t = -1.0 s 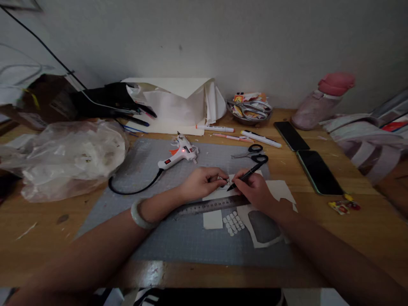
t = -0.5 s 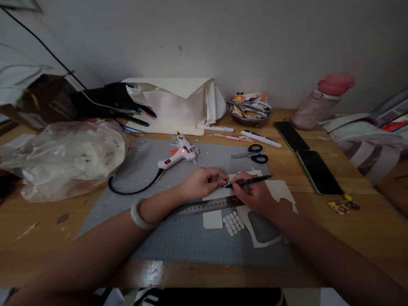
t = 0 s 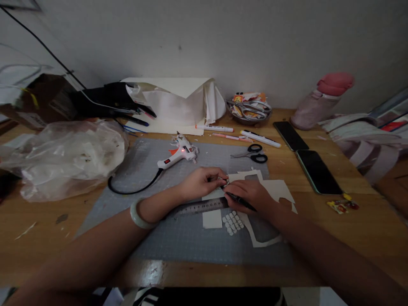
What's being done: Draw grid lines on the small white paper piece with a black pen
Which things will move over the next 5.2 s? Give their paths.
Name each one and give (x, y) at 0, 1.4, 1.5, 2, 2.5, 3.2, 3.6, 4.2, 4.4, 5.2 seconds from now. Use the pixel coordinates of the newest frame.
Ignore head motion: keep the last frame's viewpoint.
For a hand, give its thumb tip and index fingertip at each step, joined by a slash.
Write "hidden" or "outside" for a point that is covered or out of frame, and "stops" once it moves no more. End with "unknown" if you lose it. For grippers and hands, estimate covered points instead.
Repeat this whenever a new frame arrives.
black pen: (243, 202) (247, 185) (250, 174) (247, 172) (246, 170) (249, 172) (246, 180) (245, 180) (244, 180) (247, 177)
left hand: (224, 182)/(227, 183) (225, 182)/(227, 183) (225, 182)/(227, 183) (225, 182)/(226, 185) (224, 182)/(227, 183) (218, 170)/(220, 169) (219, 172)/(220, 171) (220, 173)/(221, 173) (220, 173)/(221, 172) (222, 177)/(224, 176)
right hand: (229, 195)/(225, 196) (233, 185)/(229, 187) (234, 177)/(232, 181) (233, 178)/(231, 182) (232, 174)/(233, 179) (232, 177)/(232, 178) (231, 184)/(230, 185) (230, 185)/(230, 185) (230, 185)/(230, 186) (232, 180)/(232, 182)

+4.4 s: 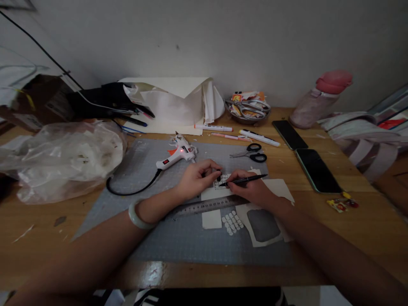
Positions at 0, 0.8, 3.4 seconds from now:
black pen: (244, 179) (246, 177) (226, 189)

